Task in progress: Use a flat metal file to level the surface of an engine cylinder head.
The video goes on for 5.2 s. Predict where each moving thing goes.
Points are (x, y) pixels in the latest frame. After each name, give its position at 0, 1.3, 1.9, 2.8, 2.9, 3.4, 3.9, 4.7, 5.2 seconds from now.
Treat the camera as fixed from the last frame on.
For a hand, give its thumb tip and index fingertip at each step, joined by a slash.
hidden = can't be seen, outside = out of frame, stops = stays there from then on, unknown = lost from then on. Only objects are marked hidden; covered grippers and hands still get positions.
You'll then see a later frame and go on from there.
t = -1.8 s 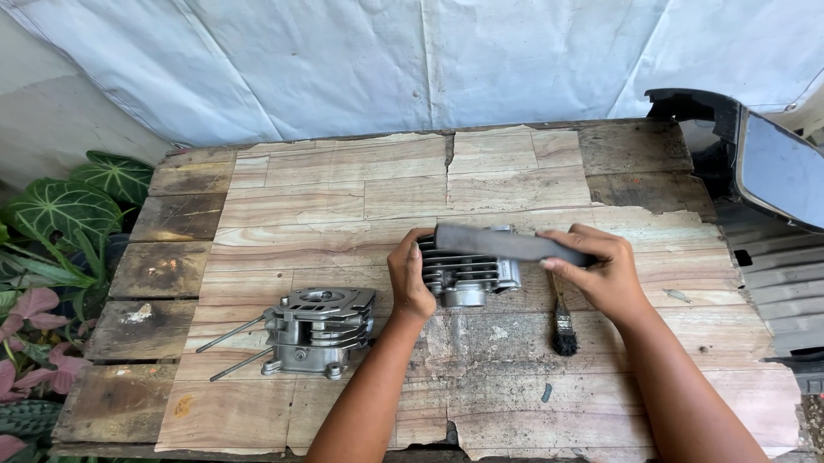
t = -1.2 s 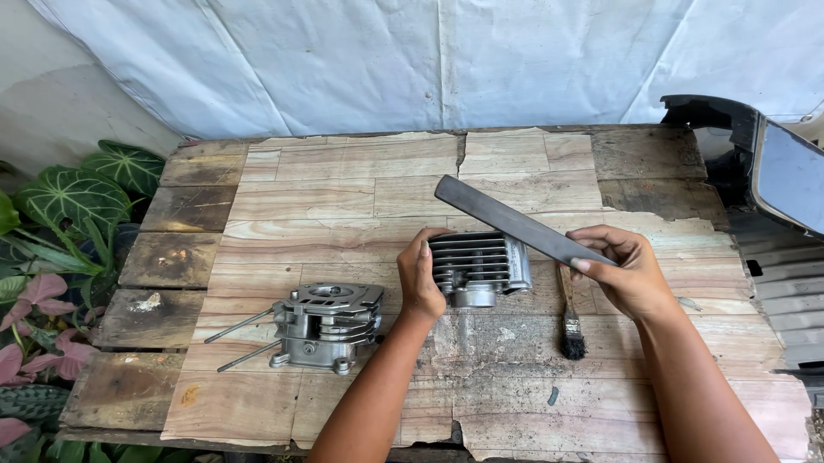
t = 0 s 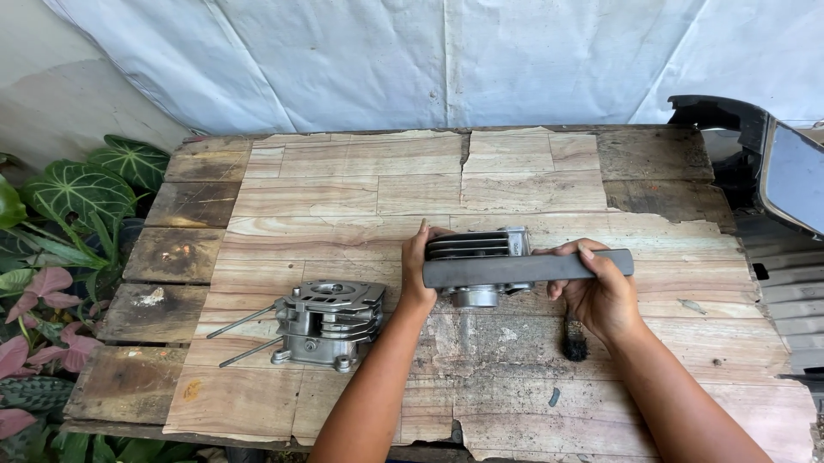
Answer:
flat gray metal file: (528, 268) (534, 259) (514, 257) (506, 263) (511, 254) (516, 253) (514, 261) (521, 239) (498, 249)
left hand: (429, 221)/(458, 235) (437, 229)/(451, 244) (434, 229)/(454, 236) (438, 229)/(447, 247) (439, 229)/(445, 246) (437, 227)/(450, 241) (435, 231)/(447, 244) (433, 235)/(447, 249) (426, 238)/(448, 239)
right hand: (590, 248)/(566, 245) (596, 244)/(572, 242) (598, 246)/(555, 244) (583, 244)/(550, 240) (587, 241)/(555, 234) (594, 239)/(561, 231) (590, 240)/(557, 236) (591, 240)/(560, 231) (581, 256)/(540, 238)

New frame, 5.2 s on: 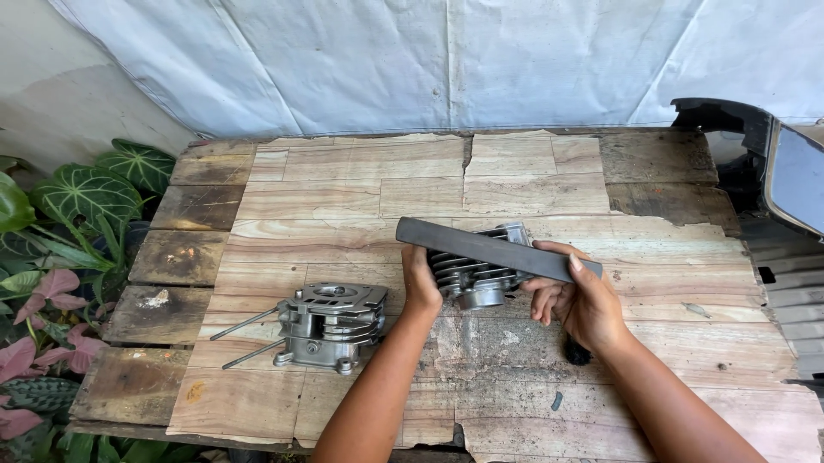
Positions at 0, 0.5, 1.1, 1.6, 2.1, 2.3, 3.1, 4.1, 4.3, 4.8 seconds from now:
flat gray metal file: (500, 251) (510, 245) (527, 259) (529, 256) (527, 276) (527, 267) (526, 256) (517, 278) (527, 253) (529, 249)
right hand: (582, 258)/(542, 240) (582, 253)/(544, 239) (591, 249)/(566, 242) (593, 246)/(569, 243) (591, 245)/(569, 247) (589, 246)/(566, 249) (592, 248)/(571, 237) (584, 247)/(558, 242) (595, 242)/(571, 235) (597, 242)/(574, 233)

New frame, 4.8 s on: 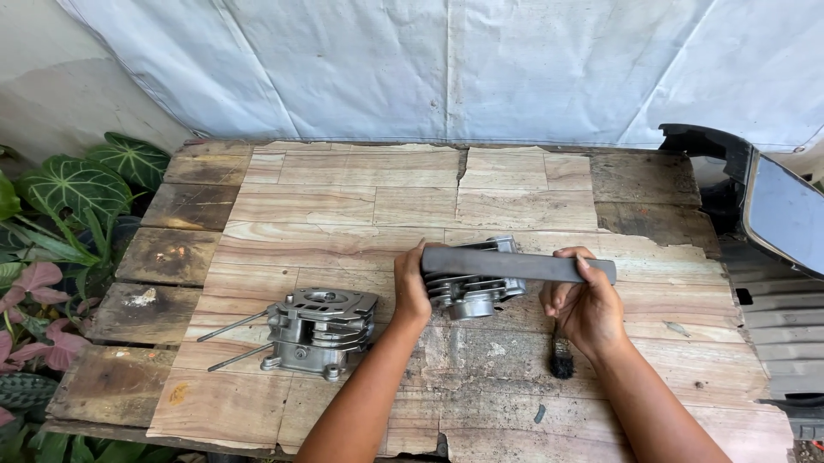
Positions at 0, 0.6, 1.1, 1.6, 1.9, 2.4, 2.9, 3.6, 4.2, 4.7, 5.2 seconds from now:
flat gray metal file: (519, 265) (510, 283) (510, 276) (508, 275) (510, 272) (514, 276) (515, 272) (521, 273) (531, 280) (528, 282) (526, 287)

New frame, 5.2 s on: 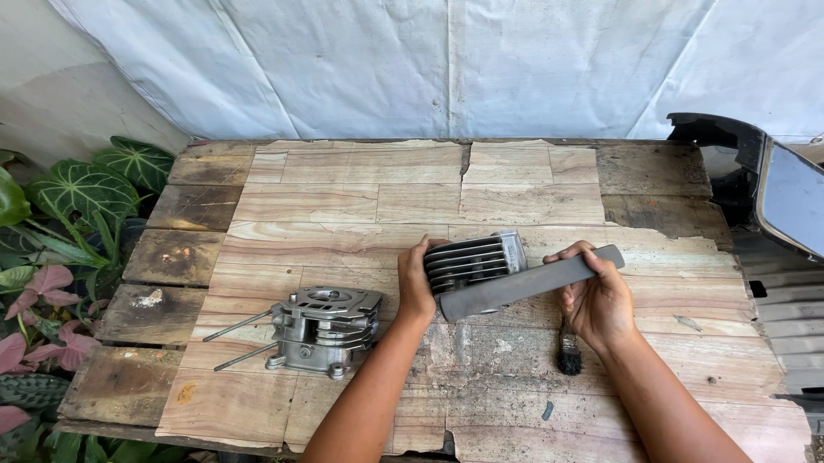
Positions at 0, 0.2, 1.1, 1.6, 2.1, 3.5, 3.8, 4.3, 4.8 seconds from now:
flat gray metal file: (532, 282) (534, 267) (535, 270) (533, 274) (555, 243) (518, 261) (506, 282) (525, 258) (535, 270)
right hand: (595, 252)/(574, 253) (596, 250)/(575, 249) (601, 252)/(582, 250) (600, 254)/(580, 252) (621, 247)/(605, 240) (584, 261)/(557, 251) (579, 260)/(552, 252) (592, 254)/(569, 247) (595, 243)/(578, 242)

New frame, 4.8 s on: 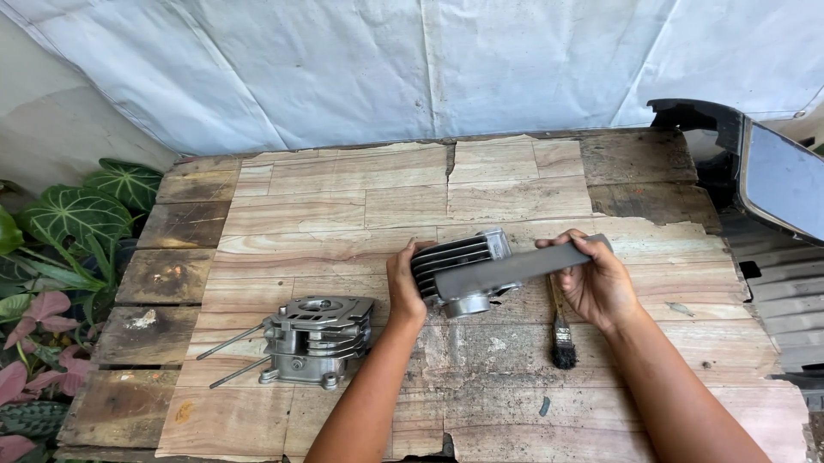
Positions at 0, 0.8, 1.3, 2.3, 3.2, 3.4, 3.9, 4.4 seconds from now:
flat gray metal file: (523, 266) (530, 249) (534, 248) (529, 249) (531, 240) (535, 255) (534, 254) (539, 248)
right hand: (580, 236)/(563, 235) (593, 231)/(573, 232) (598, 232)/(578, 233) (596, 234)/(575, 235) (599, 231)/(577, 231) (600, 232)/(579, 233) stops

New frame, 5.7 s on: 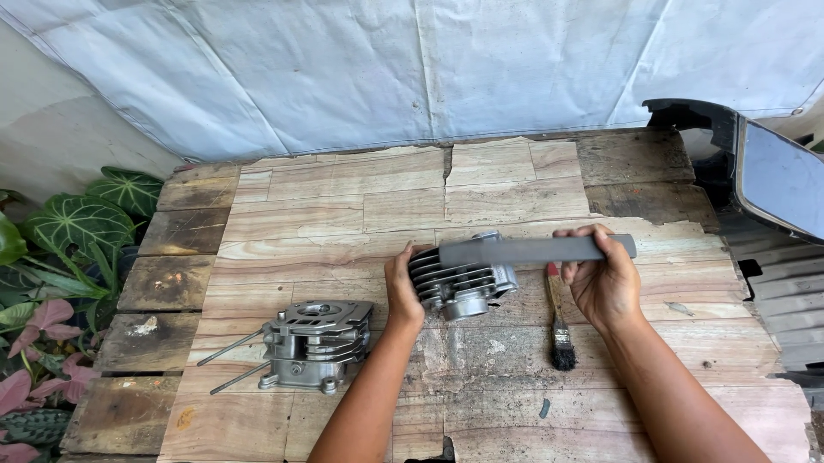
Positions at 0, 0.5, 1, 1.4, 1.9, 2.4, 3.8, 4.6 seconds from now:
flat gray metal file: (537, 250) (531, 262) (536, 250) (539, 247) (544, 249) (561, 237) (559, 245) (551, 255)
right hand: (601, 232)/(581, 234) (598, 233)/(578, 236) (607, 230)/(589, 234) (607, 230)/(586, 232) (612, 228)/(591, 233) (638, 222)/(608, 225) (614, 229)/(597, 228) (611, 230)/(595, 229)

